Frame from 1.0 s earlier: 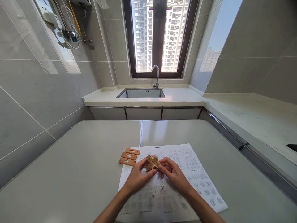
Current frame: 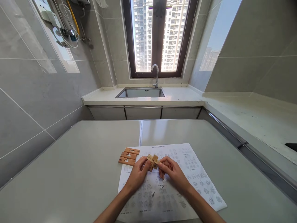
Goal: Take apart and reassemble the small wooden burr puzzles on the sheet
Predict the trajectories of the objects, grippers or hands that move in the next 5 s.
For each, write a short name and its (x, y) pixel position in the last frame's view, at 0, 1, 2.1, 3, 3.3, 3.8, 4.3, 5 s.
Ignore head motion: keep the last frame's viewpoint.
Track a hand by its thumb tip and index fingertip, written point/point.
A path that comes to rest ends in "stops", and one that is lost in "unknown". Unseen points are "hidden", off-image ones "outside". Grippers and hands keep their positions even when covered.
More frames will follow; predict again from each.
light notched wooden block: (152, 164) (154, 166) (153, 166) (154, 168) (155, 169) (153, 169) (152, 167) (153, 166)
light notched wooden block: (155, 160) (158, 166) (158, 167) (157, 169) (157, 170) (156, 171) (159, 166) (159, 166)
light notched wooden block: (153, 161) (154, 163) (155, 163) (155, 163) (155, 165) (158, 166) (161, 154) (163, 165)
left hand: (151, 159)/(154, 163) (154, 162)/(154, 161) (151, 159)/(153, 159) (159, 176)/(155, 158) (158, 176)/(156, 159) (156, 175)/(156, 161) stops
right hand: (160, 163)/(161, 167) (155, 171)/(155, 162) (157, 172)/(156, 159) (160, 163)/(158, 164) (161, 161)/(160, 169) (163, 161)/(166, 174) (166, 154)/(166, 164) (168, 157)/(171, 167)

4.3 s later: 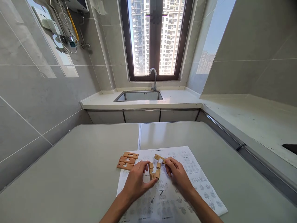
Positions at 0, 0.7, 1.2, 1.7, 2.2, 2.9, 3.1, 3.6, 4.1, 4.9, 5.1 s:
light notched wooden block: (151, 172) (152, 171) (153, 171) (153, 171) (147, 178) (130, 167) (128, 181) (127, 179) (128, 180) (121, 179) (121, 179)
light notched wooden block: (158, 171) (158, 171) (158, 171) (157, 170) (150, 176) (133, 164) (130, 165) (130, 176) (129, 175) (125, 173) (125, 173)
light notched wooden block: (160, 159) (162, 169) (165, 175) (161, 168) (154, 175) (137, 162) (133, 161) (133, 173) (132, 173) (129, 168) (129, 168)
left hand: (155, 180)/(151, 165) (156, 179)/(153, 165) (156, 180)/(153, 164) (155, 181)/(153, 163) (155, 182)/(156, 169) (141, 163)/(138, 157) (137, 164)/(133, 157) (136, 174)/(134, 167) (135, 173)/(131, 172) (125, 152)/(123, 153) (114, 148)/(114, 154)
right hand: (165, 159)/(166, 168) (167, 161)/(171, 172) (161, 162)/(171, 169) (160, 165)/(161, 169) (157, 168)/(155, 171) (158, 171)/(155, 173) stops

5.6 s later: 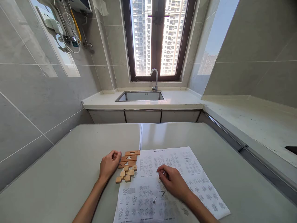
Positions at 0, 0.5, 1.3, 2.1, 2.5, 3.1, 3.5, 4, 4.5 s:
brown notched wooden slat: (129, 159) (129, 159) (129, 159) (129, 159) (129, 159) (129, 159) (130, 158) (132, 157) (134, 155)
brown notched wooden slat: (127, 164) (127, 164) (127, 164) (127, 164) (127, 164) (127, 164) (129, 163) (131, 162) (134, 160)
left hand: (121, 152)/(119, 158) (122, 154)/(121, 158) (122, 154)/(121, 158) (122, 154)/(121, 158) (122, 154)/(120, 158) (129, 159)/(128, 156) (128, 162)/(131, 156) (126, 163)/(129, 158) (129, 162)/(128, 159)

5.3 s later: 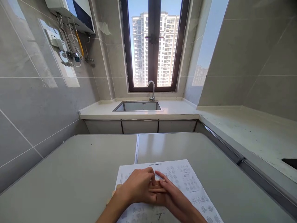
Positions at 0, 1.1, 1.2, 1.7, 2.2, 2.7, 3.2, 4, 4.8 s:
brown wooden slat with closed slot: (158, 185) (159, 190) (160, 186) (158, 179) (170, 167) (171, 167) (168, 168) (164, 171) (169, 174)
brown notched wooden slat: (157, 190) (156, 180) (153, 179) (151, 175) (155, 179) (158, 183) (160, 186) (156, 181) (146, 172)
brown notched wooden slat: (159, 198) (174, 210) (173, 205) (166, 201) (168, 189) (167, 185) (166, 186) (161, 184) (153, 181)
left hand: (154, 198)/(153, 190) (153, 179)/(155, 191) (150, 177)/(152, 190) (152, 182)/(155, 191) (155, 183)/(157, 192) (164, 192)/(166, 193) (166, 200)/(168, 198) (159, 191)/(155, 173) (145, 177)/(146, 167)
right hand: (162, 178)/(155, 171) (161, 178)/(156, 178) (163, 176)/(158, 174) (163, 175)/(158, 174) (176, 169)/(171, 168) (174, 171)/(172, 169) (173, 175)/(170, 170) (168, 178)/(165, 174) (164, 176)/(165, 178)

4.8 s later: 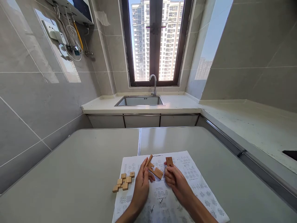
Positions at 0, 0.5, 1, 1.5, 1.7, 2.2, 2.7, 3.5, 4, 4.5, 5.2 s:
brown wooden slat with closed slot: (170, 164) (166, 170) (167, 170) (167, 171) (168, 171) (168, 171) (167, 171) (166, 172) (167, 164) (167, 167) (165, 167)
brown notched wooden slat: (148, 162) (149, 162) (150, 163) (152, 164) (152, 164) (154, 165) (158, 170) (157, 170) (160, 171) stops
left hand: (148, 166)/(148, 157) (149, 168)/(150, 158) (149, 169)/(151, 158) (151, 170)/(154, 160) (151, 171)/(153, 159) (154, 173)/(156, 160) (157, 176)/(160, 167) (155, 175)/(159, 169) (156, 171)/(160, 173) (157, 173)/(161, 176) (156, 171)/(159, 175)
right hand: (166, 166)/(166, 167) (159, 171)/(162, 181) (159, 171)/(162, 182) (159, 171)/(163, 182) (160, 171)/(163, 182) (160, 171)/(164, 182) (160, 170)/(164, 183) (158, 173)/(159, 180) (168, 165)/(163, 161) (172, 162)/(161, 162) (162, 171)/(160, 159)

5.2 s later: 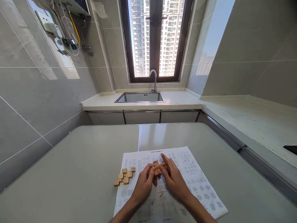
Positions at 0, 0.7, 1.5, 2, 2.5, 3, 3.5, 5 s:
brown wooden slat with closed slot: (165, 162) (165, 162) (164, 162) (163, 163) (160, 169) (158, 174) (156, 176) (182, 151)
brown notched wooden slat: (159, 166) (159, 167) (159, 167) (158, 166) (157, 166) (158, 173) (158, 171) (183, 150)
brown notched wooden slat: (157, 168) (157, 169) (156, 169) (157, 170) (156, 167) (157, 172) (153, 171) (182, 151)
left hand: (156, 166)/(160, 170) (156, 167)/(159, 170) (155, 166)/(159, 171) (155, 167)/(159, 170) (152, 168)/(153, 161) (162, 178)/(156, 160) (154, 168)/(160, 171) (165, 180)/(168, 186)
right hand: (162, 166)/(160, 154) (162, 168)/(161, 154) (161, 168)/(161, 154) (162, 167)/(160, 154) (162, 165)/(160, 171) (161, 167)/(160, 173) (160, 174)/(158, 181) (163, 162)/(164, 168)

